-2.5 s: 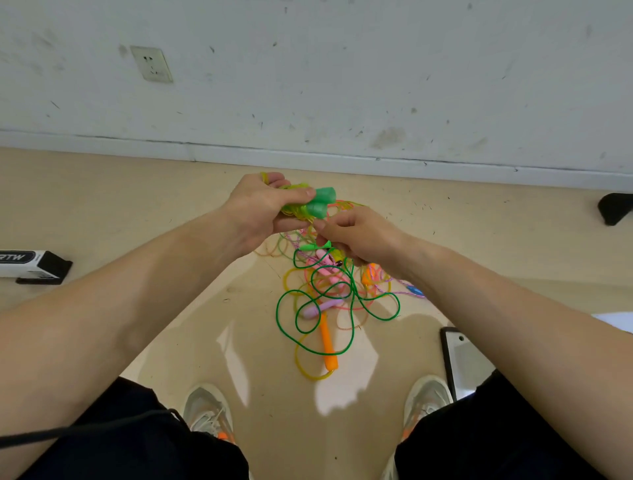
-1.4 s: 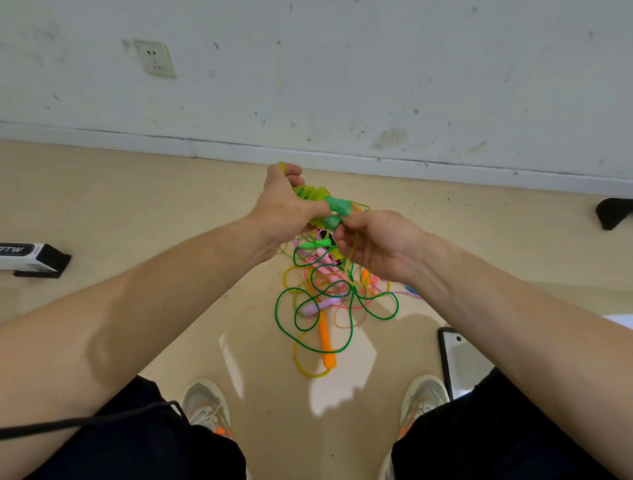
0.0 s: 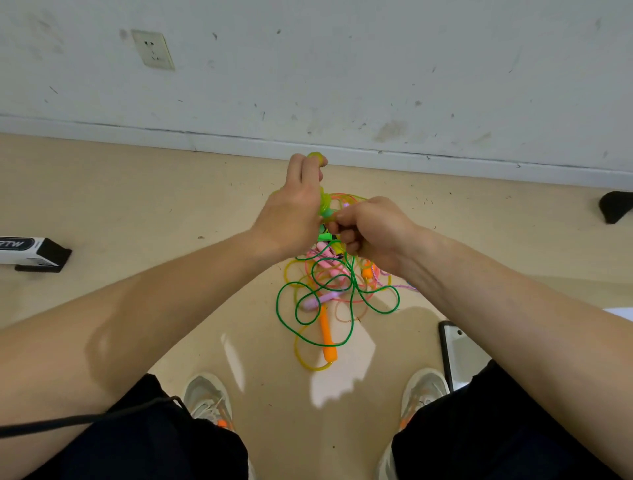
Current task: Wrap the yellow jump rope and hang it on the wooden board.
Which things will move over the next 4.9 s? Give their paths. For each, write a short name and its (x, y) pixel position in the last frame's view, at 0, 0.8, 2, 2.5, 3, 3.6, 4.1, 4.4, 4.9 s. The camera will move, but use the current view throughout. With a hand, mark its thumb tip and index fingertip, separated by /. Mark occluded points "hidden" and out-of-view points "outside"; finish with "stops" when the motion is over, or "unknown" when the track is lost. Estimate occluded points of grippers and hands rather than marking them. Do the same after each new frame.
yellow jump rope with translucent green handles: (325, 205) (316, 206) (340, 213) (337, 209) (330, 214) (333, 222) (333, 244) (328, 238) (346, 223)
left hand: (311, 215)/(322, 165) (336, 226)/(324, 177) (315, 178)/(330, 180) (314, 173)/(330, 177) (302, 193)/(325, 180) (307, 196)/(318, 188) (318, 219)/(334, 219) (330, 204)/(335, 198) (333, 185)/(342, 179)
right hand: (340, 225)/(331, 223) (331, 210)/(326, 211) (344, 174)/(333, 178) (347, 171)/(333, 183) (334, 181)/(327, 192) (329, 187)/(321, 198) (313, 194)/(327, 207) (338, 185)/(335, 205) (348, 170)/(348, 193)

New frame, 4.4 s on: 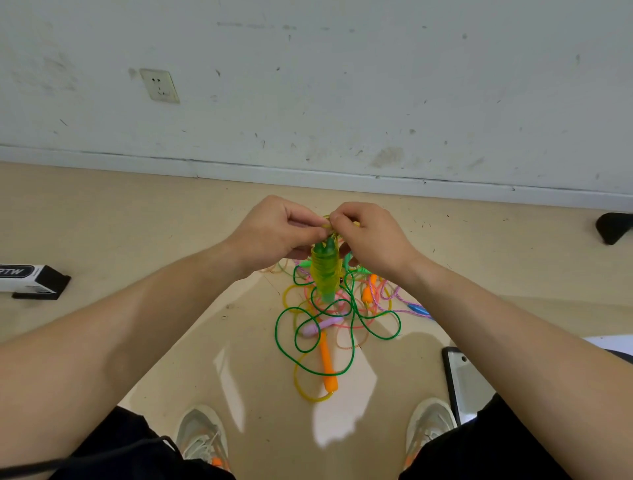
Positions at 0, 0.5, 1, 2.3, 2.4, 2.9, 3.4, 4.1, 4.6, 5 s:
yellow jump rope with translucent green handles: (325, 267) (343, 252) (337, 255) (318, 275) (318, 274) (313, 273) (321, 266) (300, 196) (263, 136) outside
left hand: (326, 234)/(332, 228) (330, 215)/(338, 209) (316, 215)/(323, 215) (315, 206)/(312, 232) (315, 205)/(312, 230) (306, 205)/(309, 233) (313, 210)/(310, 235) (289, 151)/(292, 163) (252, 100)/(249, 89) outside
right hand: (334, 214)/(331, 234) (344, 200)/(344, 223) (338, 220)/(325, 211) (319, 263)/(336, 273) (318, 263)/(340, 275) (314, 258)/(328, 276) (305, 267)/(312, 260) (300, 166)/(301, 169) (262, 91)/(259, 95) outside

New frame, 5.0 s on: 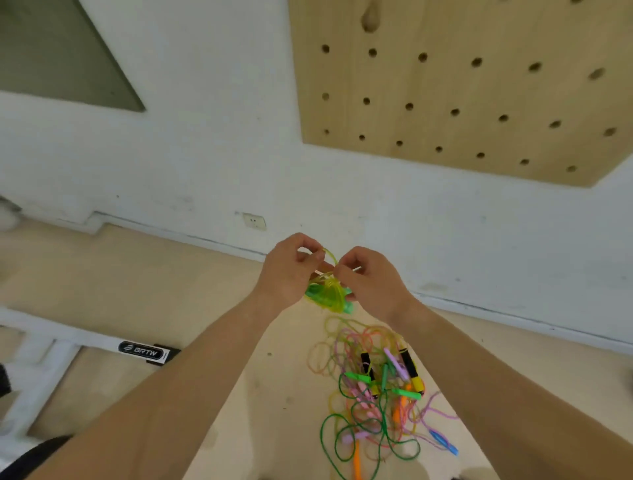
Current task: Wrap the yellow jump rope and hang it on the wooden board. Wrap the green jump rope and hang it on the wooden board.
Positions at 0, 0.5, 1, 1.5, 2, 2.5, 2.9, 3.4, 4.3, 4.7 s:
yellow jump rope with translucent green handles: (329, 295) (389, 167) (368, 87) (367, 88) (371, 67) (373, 63) (373, 63) hidden hidden hidden
left hand: (322, 254)/(321, 256) (386, 73)/(394, 84) outside (353, 16)/(360, 13) (361, 12)/(362, 12) (324, 64)/(327, 66) (367, 203)/(370, 209) (379, 344)/(374, 342) (360, 387)/(366, 377) (364, 382)/(370, 373)
right hand: (337, 270)/(339, 276) (421, 76)/(411, 88) (400, 10)/(396, 17) (398, 25)/(393, 32) (393, 16)/(385, 17) (453, 37)/(443, 43) (439, 185)/(428, 195) (391, 340)/(390, 340) (400, 419)/(393, 413) (396, 406)/(389, 401)

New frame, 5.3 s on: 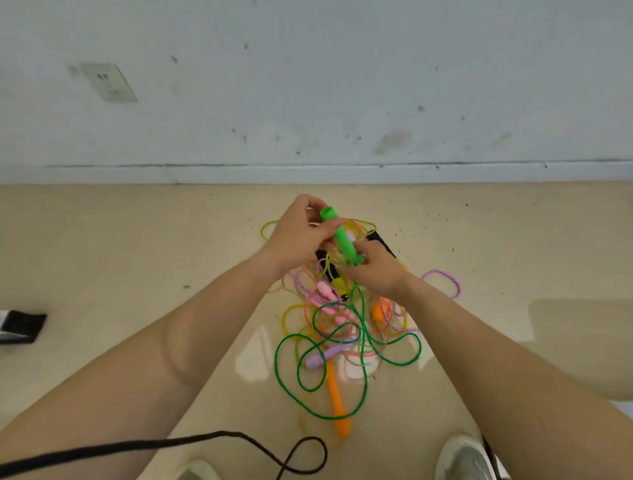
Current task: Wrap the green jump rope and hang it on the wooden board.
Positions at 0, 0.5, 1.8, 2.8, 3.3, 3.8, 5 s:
green jump rope with bright green handles: (341, 332) outside (310, 346) (309, 385) (349, 335) (294, 291) (304, 194)
left hand: (336, 221)/(325, 212) (220, 173)/(207, 167) (309, 221)/(315, 220) (258, 212)/(272, 223) (331, 230)/(337, 257) (212, 125)/(229, 129) (237, 127)/(254, 140)
right hand: (345, 273)/(335, 259) (378, 235)/(374, 257) (357, 158)/(347, 184) (361, 224)/(350, 244) (423, 157)/(388, 169) (344, 298)/(338, 315) (338, 317)/(345, 336)

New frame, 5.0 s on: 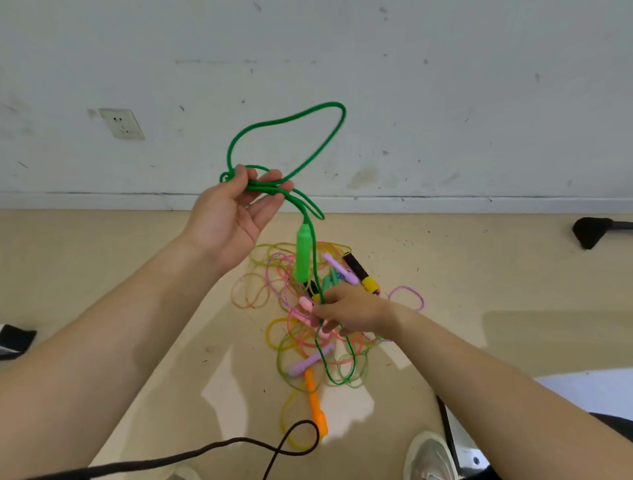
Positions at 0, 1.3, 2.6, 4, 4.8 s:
green jump rope with bright green handles: (289, 203) (310, 224) (325, 267) (294, 262) (304, 280)
left hand: (245, 169)/(256, 178) (295, 193)/(300, 204) (329, 248)/(338, 263) (266, 218)/(275, 225) (292, 221)/(301, 240)
right hand: (314, 310)/(319, 324) (346, 309)/(323, 295) (402, 195)/(378, 213) (294, 281)/(288, 289) (308, 270)/(309, 288)

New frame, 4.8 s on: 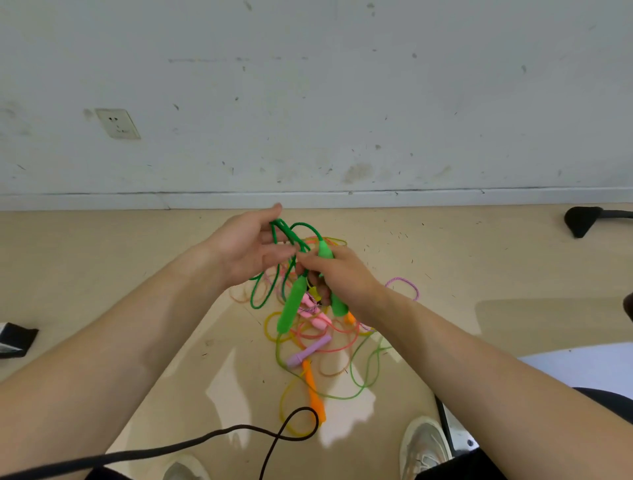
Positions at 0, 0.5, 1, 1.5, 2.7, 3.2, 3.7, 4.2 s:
green jump rope with bright green handles: (297, 267) (312, 281) (297, 283) (279, 293) (292, 320) (302, 324) (307, 303) (291, 301)
left hand: (284, 210)/(293, 229) (324, 225)/(326, 251) (292, 227)/(314, 238) (288, 238)/(303, 251) (313, 274)/(331, 292) (314, 282)/(334, 288) (297, 244)/(315, 248) (279, 237)/(289, 229)
right hand: (300, 257)/(301, 274) (309, 230)/(310, 242) (311, 210)/(293, 237) (282, 253)/(306, 246) (312, 257)/(320, 245) (316, 254)/(319, 246) (322, 229)/(329, 253) (297, 252)/(301, 280)

